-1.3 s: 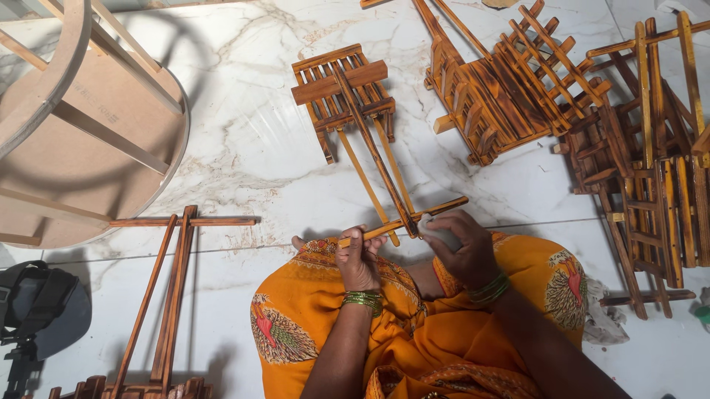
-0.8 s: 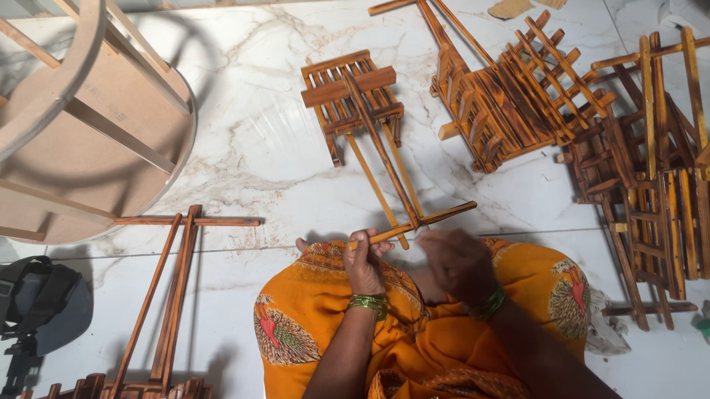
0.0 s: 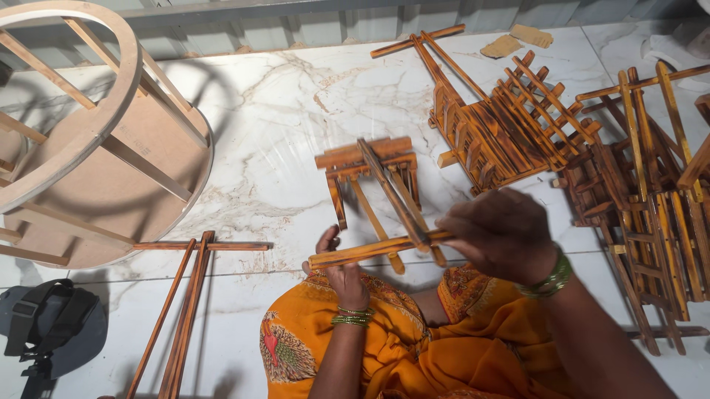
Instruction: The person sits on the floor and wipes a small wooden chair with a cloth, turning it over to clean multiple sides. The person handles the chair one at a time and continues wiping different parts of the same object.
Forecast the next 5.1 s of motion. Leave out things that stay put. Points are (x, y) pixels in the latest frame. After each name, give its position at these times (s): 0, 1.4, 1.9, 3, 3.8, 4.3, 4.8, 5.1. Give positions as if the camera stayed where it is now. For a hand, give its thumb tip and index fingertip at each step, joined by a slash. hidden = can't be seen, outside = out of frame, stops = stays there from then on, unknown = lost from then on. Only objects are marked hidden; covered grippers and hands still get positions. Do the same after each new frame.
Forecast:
small slatted wooden cart-like chair with long shafts: (383, 188) (406, 176) (403, 173) (410, 181) stops
light grey wiping cloth: hidden (389, 215) (385, 219) (406, 230) (357, 223) (362, 231) (370, 239) (390, 244)
left hand: (351, 256)/(332, 229) (370, 224)/(362, 220) (370, 222)/(362, 216) (387, 244)/(356, 206) (389, 252)/(358, 207) (352, 217)/(367, 208) stops
right hand: (445, 241)/(445, 224) (400, 212)/(389, 197) (393, 219)/(383, 204) (407, 231)/(398, 215) (358, 231)/(353, 214) (379, 240)/(362, 230) (387, 245)/(370, 244) (397, 247)/(382, 244)

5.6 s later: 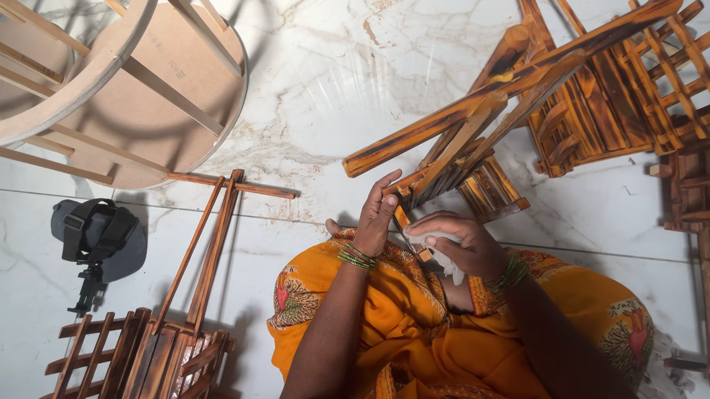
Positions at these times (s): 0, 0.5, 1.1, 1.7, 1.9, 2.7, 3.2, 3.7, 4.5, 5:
small slatted wooden cart-like chair with long shafts: (453, 161) (454, 162) (452, 148) (453, 141) (454, 143) (449, 167) (448, 171) (449, 172) (447, 172) (434, 141)
light grey wiping cloth: (442, 248) (435, 250) (483, 161) hidden hidden (513, 175) (516, 179) (513, 181) (528, 216) (501, 179)
left hand: (395, 194)/(401, 171) (404, 202)/(402, 178) (401, 198)/(401, 175) (402, 197)/(402, 174) (402, 196)/(401, 174) (398, 191)/(395, 172) (399, 194)/(396, 175) (397, 195)/(394, 177) (431, 258)/(407, 185) (433, 225)/(398, 156)
right hand: (429, 242)/(414, 237) (441, 252)/(422, 253) (492, 156)/(466, 141) (487, 143)/(470, 145) (495, 131)/(489, 118) (519, 183)/(507, 171) (521, 187)/(507, 174) (522, 189)/(504, 179) (544, 231)/(526, 215) (495, 168)/(510, 161)

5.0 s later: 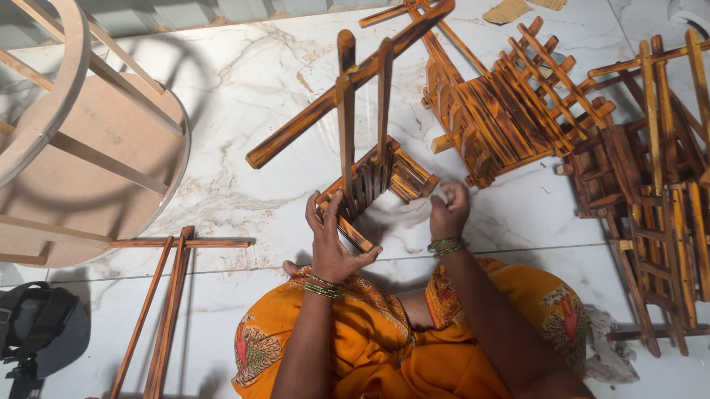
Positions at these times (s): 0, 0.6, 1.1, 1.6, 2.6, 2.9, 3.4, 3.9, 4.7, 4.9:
small slatted wooden cart-like chair with long shafts: (367, 172) (366, 168) (367, 167) (367, 167) (366, 181) (366, 179) (366, 178) (368, 177) (374, 172) (385, 169)
light grey wiping cloth: (435, 197) (412, 217) (414, 214) (414, 227) (375, 271) (376, 274) (374, 257) (377, 261) (379, 230) (374, 227)
left hand: (381, 249)/(337, 190) (381, 247)/(335, 189) (382, 249)/(336, 190) (384, 260)/(336, 193) (353, 228)/(335, 197) (354, 230)/(336, 199) (355, 229)/(337, 198) (356, 231)/(338, 199) (349, 225)/(333, 200) (358, 233)/(350, 211)
right hand: (428, 188)/(439, 180) (414, 199)/(424, 185) (413, 202)/(424, 183) (411, 208)/(419, 182) (374, 276)/(368, 266) (366, 272)/(373, 260) (375, 252)/(373, 240) (372, 252)/(360, 237) (375, 235)/(369, 220) (374, 229)/(373, 213)

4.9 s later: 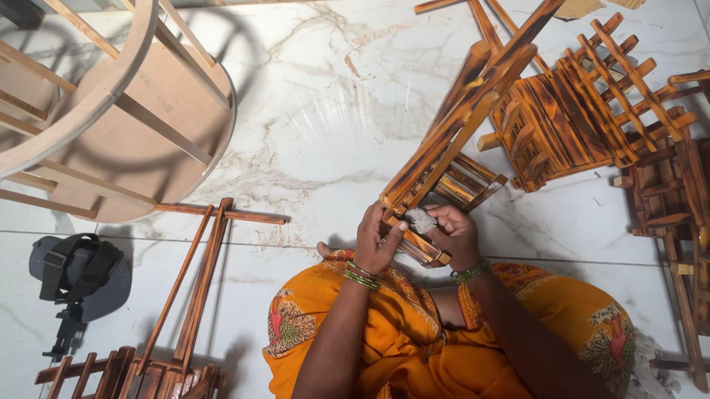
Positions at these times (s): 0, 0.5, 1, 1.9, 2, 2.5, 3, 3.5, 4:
small slatted wooden cart-like chair with long shafts: (438, 161) (446, 160) (455, 158) (457, 165) (455, 164) (452, 171) (437, 182) stops
light grey wiping cloth: (420, 219) (420, 218) (451, 194) hidden hidden hidden (446, 226) (491, 216) (480, 232)
left hand: (404, 223)/(395, 200) (409, 225)/(400, 192) (410, 230)/(403, 191) (411, 230)/(404, 192) (410, 229)/(405, 192) (411, 233)/(405, 192) (406, 240)/(387, 206) (490, 271)/(457, 227) (472, 243)/(464, 242)
right hand: (420, 222)/(421, 205) (404, 218)/(414, 205) (432, 186)/(438, 171) (416, 204)/(423, 199) (411, 212)/(414, 207) (440, 240)/(425, 214) (444, 235)/(450, 217) (512, 240)/(507, 190) (513, 242)/(501, 228)

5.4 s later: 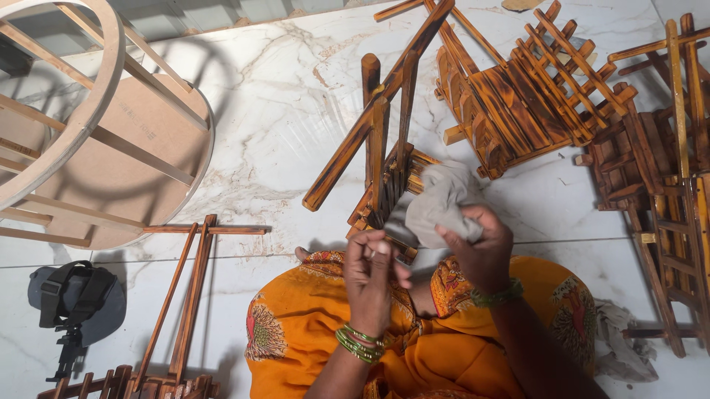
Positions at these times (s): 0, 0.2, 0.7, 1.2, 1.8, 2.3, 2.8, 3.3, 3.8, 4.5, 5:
light grey wiping cloth: (444, 204) (410, 246) (410, 301) (382, 312) (365, 272) (379, 284) (360, 274) (412, 200) hidden hidden (409, 200)
left hand: (383, 242)/(385, 232) (382, 254)/(376, 223) (404, 284)/(399, 255) (346, 272)/(340, 240) (362, 258)/(355, 238) (383, 278)/(388, 258) (331, 276)/(361, 248) (332, 205)/(333, 179) (354, 199)/(368, 186) (355, 200)/(368, 186) (379, 232)/(376, 222)
right hand: (441, 231)/(450, 222) (421, 276)/(425, 268) (411, 294)/(418, 252) (401, 315)/(388, 303) (372, 326)/(367, 273) (395, 294)/(398, 276) (369, 309)/(369, 286) (411, 209)/(421, 207) (370, 209)/(373, 193) (371, 214)/(374, 198) (411, 213)/(416, 183)

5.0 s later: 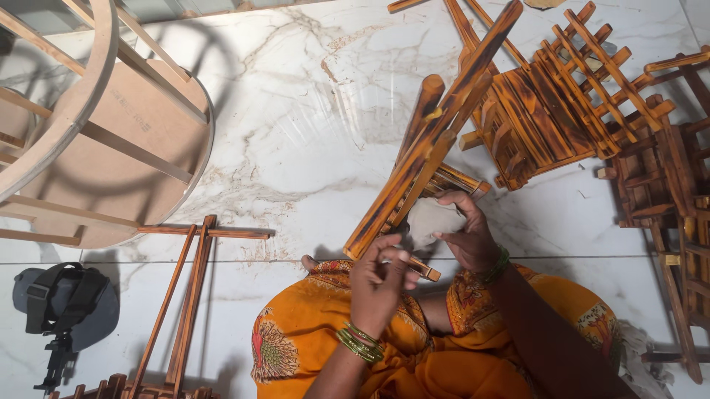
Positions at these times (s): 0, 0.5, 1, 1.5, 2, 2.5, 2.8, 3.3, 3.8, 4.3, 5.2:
small slatted wooden cart-like chair with long shafts: (416, 183) (416, 183) (417, 184) (420, 178) (436, 187) (427, 187) (430, 186) (422, 187) (432, 195) (419, 197) (403, 214)
light grey wiping cloth: (433, 221) (425, 245) (435, 223) (419, 218) (422, 218) (426, 218) (419, 223) (409, 232) (422, 247) (418, 259) (412, 283)
left hand: (402, 257)/(397, 244) (424, 246)/(413, 236) (399, 250)/(384, 223) (398, 233)/(385, 201) (398, 232)/(390, 199) (397, 233)/(388, 202) (394, 229)/(389, 200) (399, 230)/(389, 197) (400, 246)/(391, 203) (396, 249)/(381, 209) (388, 292)/(340, 216)
right hand: (435, 235)/(441, 203) (463, 247)/(429, 216) (439, 228)/(438, 214) (399, 214)/(410, 203) (408, 191)/(421, 180) (397, 214)/(402, 195) (388, 227)/(395, 214) (390, 237)/(388, 221) (401, 256)/(392, 235) (409, 285)/(406, 275) (406, 283)/(404, 261)

